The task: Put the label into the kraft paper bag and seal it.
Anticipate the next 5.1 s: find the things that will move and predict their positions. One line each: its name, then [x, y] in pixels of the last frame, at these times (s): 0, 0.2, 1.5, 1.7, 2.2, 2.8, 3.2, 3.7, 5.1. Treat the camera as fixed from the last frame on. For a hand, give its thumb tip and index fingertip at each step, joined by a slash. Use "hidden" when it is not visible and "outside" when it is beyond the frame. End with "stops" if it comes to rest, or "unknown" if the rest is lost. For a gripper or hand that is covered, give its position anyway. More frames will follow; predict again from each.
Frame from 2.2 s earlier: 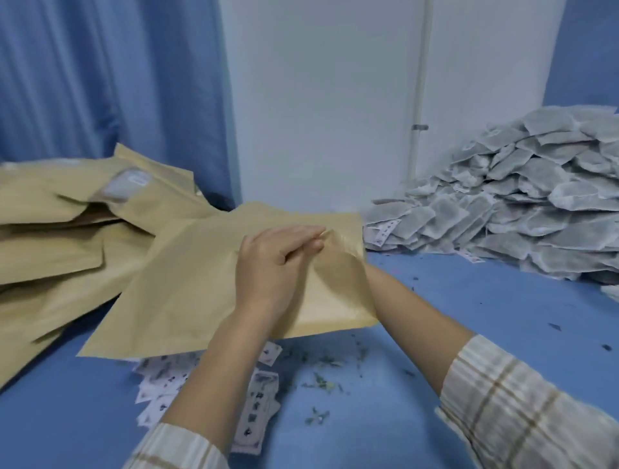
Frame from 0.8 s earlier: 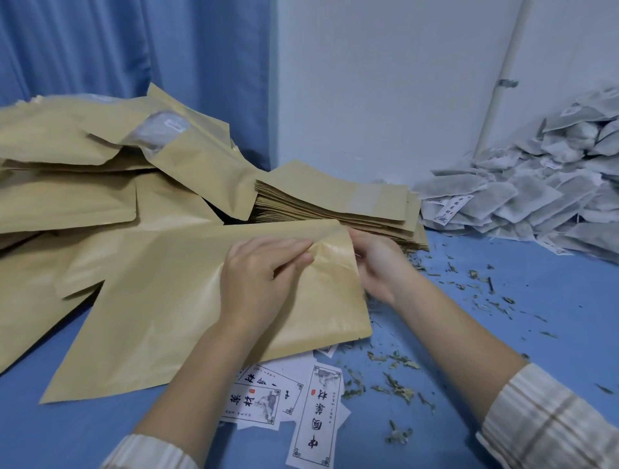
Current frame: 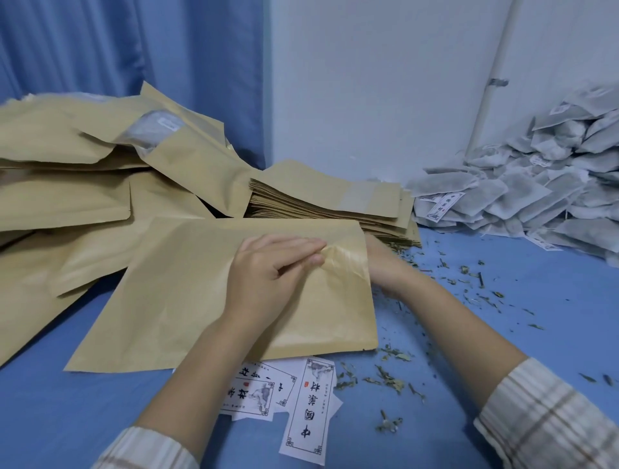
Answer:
kraft paper pouch with window: [227, 295] [252, 283] [355, 238] [433, 191] outside outside outside outside [610, 247]
left hand: [321, 253]/[325, 240] [353, 267]/[335, 208] [396, 250]/[440, 199] [405, 176]/[469, 134] outside [479, 77]/[479, 103] [543, 34]/[496, 100] [482, 52]/[473, 97] [460, 59]/[457, 100]
right hand: [326, 255]/[327, 254] [337, 234]/[328, 235] [491, 169]/[485, 150] [520, 214]/[511, 158] outside outside outside/[561, 56] outside/[520, 66] [462, 17]/[475, 76]

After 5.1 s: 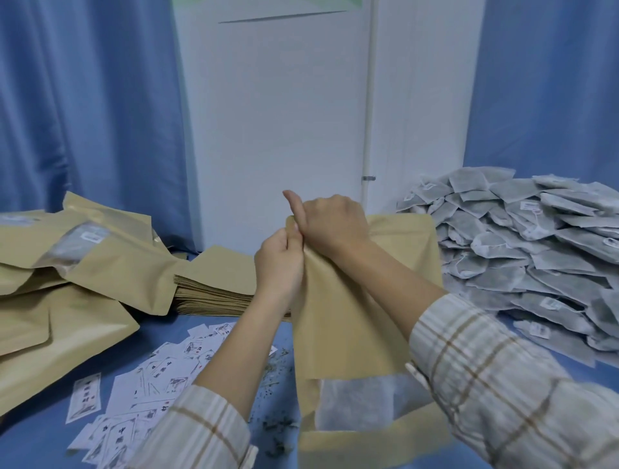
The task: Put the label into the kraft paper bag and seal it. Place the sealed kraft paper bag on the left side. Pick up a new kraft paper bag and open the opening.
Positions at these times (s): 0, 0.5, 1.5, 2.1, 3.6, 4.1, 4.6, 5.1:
kraft paper pouch with window: [366, 338] [346, 320] [233, 292] outside hidden hidden hidden hidden
kraft paper pouch with window: [221, 269] [221, 269] [221, 269] [221, 269] [256, 260] [236, 354] [238, 366] [239, 369]
left hand: [292, 222]/[288, 251] [335, 272]/[331, 269] [233, 317]/[146, 308] [78, 321]/[89, 304] [213, 301]/[247, 252] [309, 339]/[296, 334] [293, 336]/[302, 363] [288, 356]/[291, 360]
right hand: [290, 196]/[311, 220] [325, 153]/[338, 202] [314, 307]/[306, 300] [20, 262]/[58, 269] [318, 230]/[284, 239] [303, 361]/[298, 360] [299, 357]/[294, 358] [324, 350]/[318, 366]

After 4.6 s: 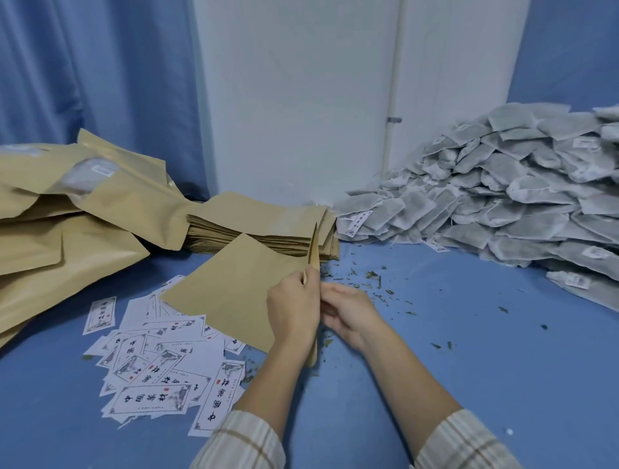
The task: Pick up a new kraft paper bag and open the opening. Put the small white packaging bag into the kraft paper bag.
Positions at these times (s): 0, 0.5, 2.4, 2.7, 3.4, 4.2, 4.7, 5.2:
kraft paper pouch with window: [247, 292] [248, 297] [327, 285] [337, 294] [411, 287] [409, 282] [405, 283] [429, 281]
small white tagged sachet: [588, 259] [588, 259] [588, 259] [588, 259] [588, 259] [587, 260] [538, 264] hidden
left hand: [303, 265]/[312, 293] [298, 287]/[301, 292] [411, 275]/[406, 247] [414, 269]/[407, 240] [507, 272]/[493, 247] [499, 265]/[484, 244] [492, 259]/[474, 238] [515, 265]/[504, 241]
right hand: [309, 287]/[304, 287] [336, 283]/[329, 298] unknown

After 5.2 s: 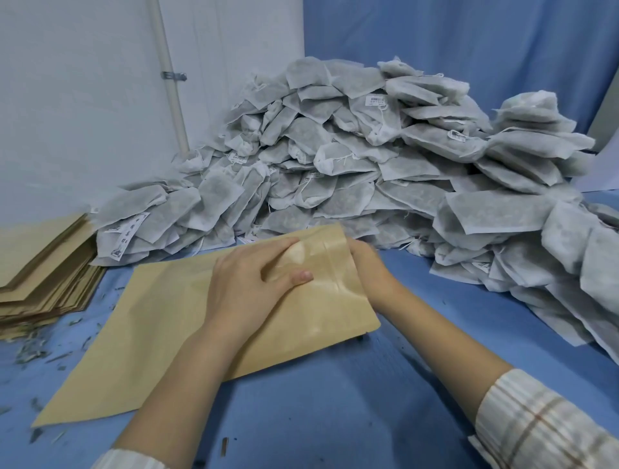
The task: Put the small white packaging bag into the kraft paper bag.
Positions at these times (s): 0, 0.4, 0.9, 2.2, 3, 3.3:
kraft paper pouch with window: [208, 319] [159, 332] [153, 334] [175, 329] [146, 335] [152, 328]
small white sachet: [345, 201] [345, 201] [330, 209] hidden hidden hidden
small white sachet: hidden hidden [328, 226] [328, 226] [293, 230] hidden
left hand: [312, 267]/[300, 235] [261, 250]/[239, 231] [255, 251]/[231, 232] [271, 245]/[266, 234] [227, 231]/[218, 227] [235, 226]/[230, 225]
right hand: [320, 258]/[315, 275] [315, 217]/[311, 209] [346, 202]/[343, 201] [273, 266]/[257, 259] [301, 235]/[300, 223] [271, 270]/[259, 266]

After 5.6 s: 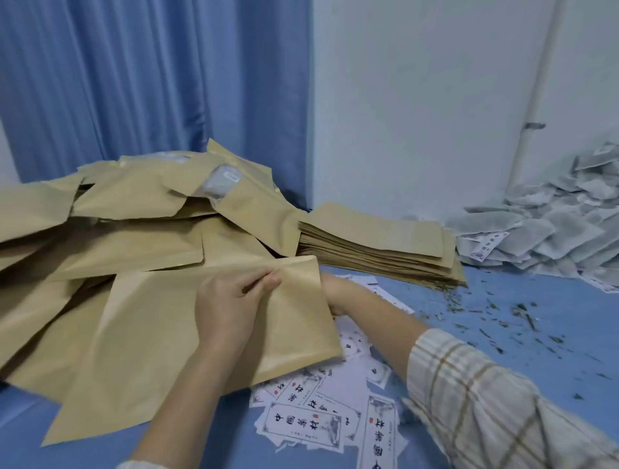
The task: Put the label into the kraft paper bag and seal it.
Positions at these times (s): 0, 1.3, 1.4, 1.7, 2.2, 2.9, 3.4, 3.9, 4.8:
kraft paper pouch with window: [193, 338] [201, 346] [202, 347] [254, 331] [316, 321] [457, 195] [483, 228] [544, 278] outside
white printed label: hidden [373, 275] [356, 278] hidden hidden hidden hidden hidden hidden
left hand: [278, 275]/[278, 264] [278, 274]/[276, 271] [278, 273]/[276, 270] [325, 282]/[325, 274] [408, 353]/[390, 255] [406, 193]/[437, 127] [449, 114]/[449, 134] [454, 134]/[453, 155] [542, 112]/[532, 150]
right hand: [288, 284]/[289, 293] [388, 276]/[394, 269] [374, 275]/[380, 266] [339, 286]/[341, 290] unknown

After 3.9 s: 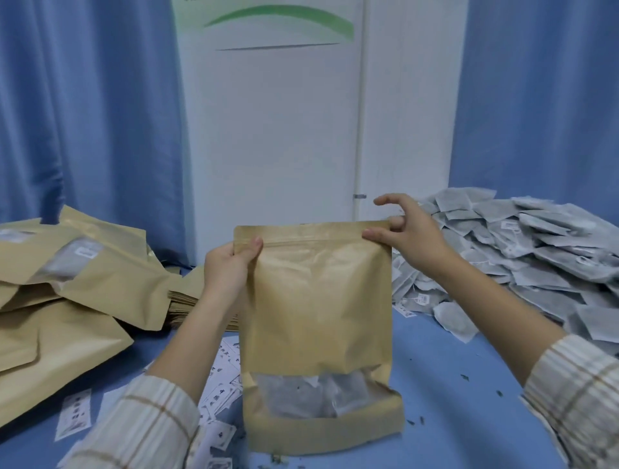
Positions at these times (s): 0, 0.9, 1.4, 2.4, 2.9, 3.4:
kraft paper pouch with window: [317, 337] [347, 326] [346, 335] [340, 332] [324, 316] [316, 284]
left hand: [260, 236]/[263, 249] [305, 227]/[291, 257] [293, 228]/[300, 239] [275, 227]/[277, 247] [266, 215]/[266, 236] [320, 260]/[305, 260]
right hand: [361, 229]/[372, 205] [315, 174]/[310, 212] [323, 196]/[350, 226] [312, 205]/[335, 229] [361, 197]/[381, 234] [392, 198]/[396, 236]

